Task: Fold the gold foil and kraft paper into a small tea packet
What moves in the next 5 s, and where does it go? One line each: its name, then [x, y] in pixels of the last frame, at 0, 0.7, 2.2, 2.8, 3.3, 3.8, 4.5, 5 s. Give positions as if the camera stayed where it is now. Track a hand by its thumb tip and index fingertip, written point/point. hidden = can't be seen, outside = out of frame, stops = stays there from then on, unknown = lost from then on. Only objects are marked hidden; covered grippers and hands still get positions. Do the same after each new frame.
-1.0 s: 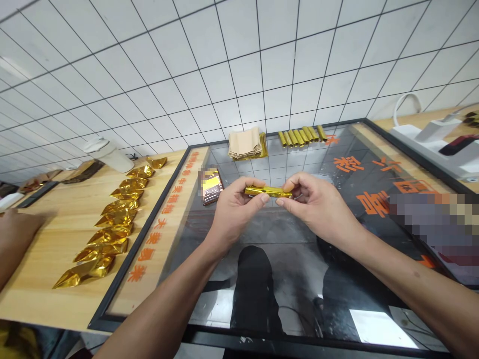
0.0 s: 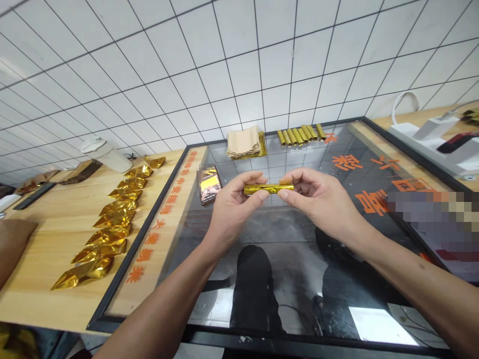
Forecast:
rolled gold foil paper: [269, 188] [272, 191] [274, 200] [273, 194] stops
left hand: [271, 191]/[265, 178] [274, 193]/[270, 188] [271, 198]/[272, 203] [272, 197]/[272, 198] [273, 195]/[269, 193] [275, 195]/[274, 191] stops
right hand: [278, 192]/[282, 185] [276, 194]/[275, 190] [279, 199]/[277, 205] [277, 197]/[277, 192] [279, 192]/[281, 189] stops

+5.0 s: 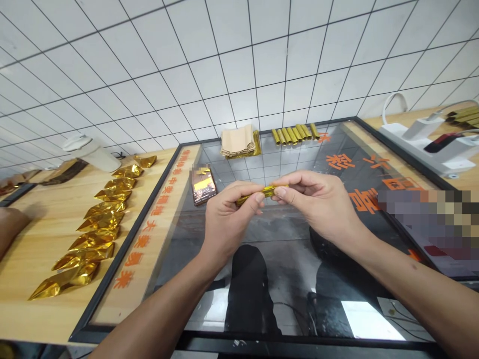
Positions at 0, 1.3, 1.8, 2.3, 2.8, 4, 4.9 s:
left hand: [267, 194]/[268, 193] [259, 188]/[258, 186] [255, 193]/[260, 197] [252, 189]/[254, 188] [250, 186]/[248, 180] [266, 205]/[271, 198] [258, 201]/[267, 199]
right hand: [272, 190]/[273, 189] [279, 184]/[279, 185] [276, 192]/[274, 195] [280, 185]/[279, 186] [279, 181]/[283, 181] [261, 213]/[260, 204] [264, 206]/[263, 204]

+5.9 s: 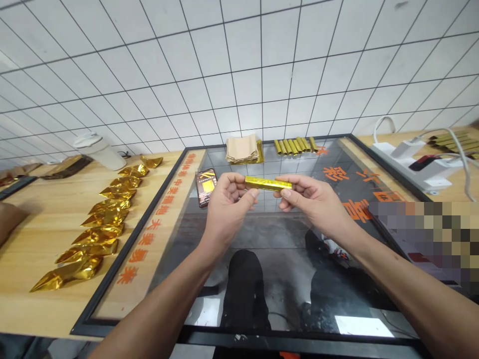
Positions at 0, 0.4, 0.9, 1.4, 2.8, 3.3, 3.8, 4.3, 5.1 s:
rolled gold foil paper: [268, 183] [269, 189] [269, 187] [266, 189] [271, 195] [268, 196] [270, 200] [269, 202] [273, 199]
left hand: [260, 191]/[243, 182] [259, 185]/[256, 187] [270, 199]/[261, 184] [265, 196]/[262, 182] [265, 201]/[269, 193] [272, 203]/[275, 196] [273, 205]/[278, 204] [275, 210]/[279, 196] [270, 204]/[276, 201]
right hand: [280, 192]/[276, 181] [285, 185]/[277, 182] [284, 188]/[278, 179] [283, 191]/[282, 176] [281, 192]/[284, 195] [282, 192]/[287, 188] [277, 195]/[285, 195] [278, 200]/[275, 196] [277, 200]/[275, 200]

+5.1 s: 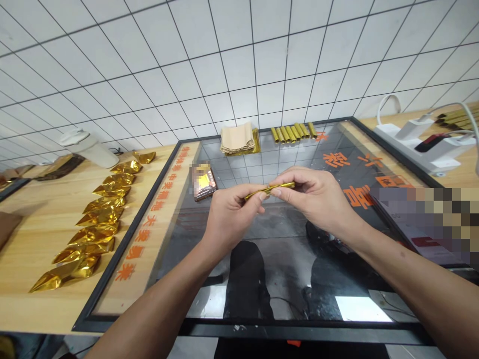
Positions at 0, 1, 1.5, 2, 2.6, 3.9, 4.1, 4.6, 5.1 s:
rolled gold foil paper: [268, 189] [268, 196] [268, 193] [269, 195] [267, 200] [270, 188] [270, 188] stops
left hand: [265, 194]/[272, 191] [268, 197]/[268, 205] [266, 191]/[265, 195] [265, 196]/[264, 199] [264, 198]/[265, 205] [267, 200]/[270, 192] [265, 201]/[269, 186] [270, 201]/[272, 186] [264, 196]/[270, 196]
right hand: [272, 190]/[270, 190] [271, 193]/[271, 200] [273, 187]/[275, 191] [276, 188]/[274, 194] [272, 196]/[269, 203] [279, 189]/[271, 177] [276, 191]/[268, 185] [272, 195]/[266, 187] [271, 193]/[267, 194]

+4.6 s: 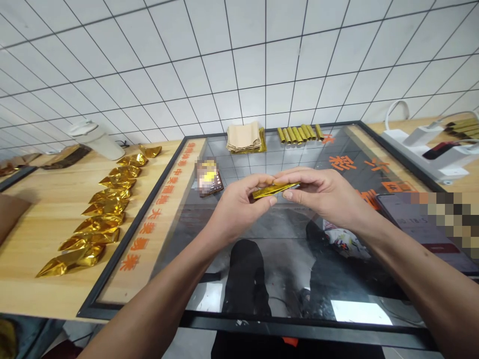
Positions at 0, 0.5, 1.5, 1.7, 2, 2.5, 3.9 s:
rolled gold foil paper: [274, 188] [275, 190] [277, 189] [277, 186] [275, 189] [278, 190] [281, 181]
left hand: [277, 200]/[279, 185] [271, 195]/[277, 194] [272, 190]/[272, 188] [270, 191]/[271, 188] [269, 190]/[270, 190] [277, 196]/[281, 197] [281, 189]/[286, 198]
right hand: [280, 193]/[274, 186] [279, 192]/[275, 192] [283, 190]/[281, 198] [284, 187]/[281, 188] [284, 192]/[280, 197] [286, 190]/[284, 198] [286, 185]/[289, 170]

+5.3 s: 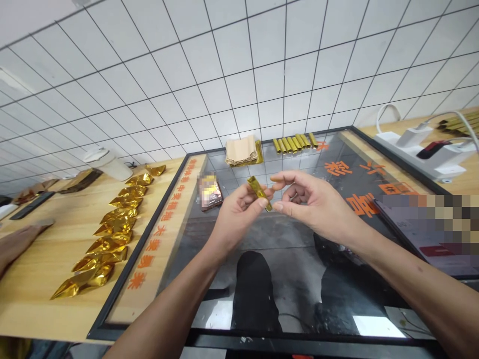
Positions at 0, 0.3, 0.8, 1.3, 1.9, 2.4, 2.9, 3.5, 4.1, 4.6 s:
rolled gold foil paper: [260, 193] [250, 190] [255, 194] [263, 195] [265, 192] [272, 192] [273, 192] [272, 194] [271, 195] [268, 195]
left hand: [271, 199]/[267, 190] [252, 183]/[256, 187] [255, 190]/[260, 193] [249, 181]/[253, 189] [261, 188]/[254, 188] [274, 204]/[267, 184] [269, 203]/[268, 187] [271, 204]/[267, 188] [268, 198]/[268, 189] [260, 194]/[267, 193]
right hand: [274, 204]/[272, 180] [274, 200]/[272, 183] [275, 204]/[269, 199] [278, 199]/[280, 202] [275, 194]/[274, 180] [276, 197]/[273, 187] [275, 198]/[274, 185] [276, 202]/[270, 187] [280, 202]/[270, 193] [281, 202]/[274, 199]

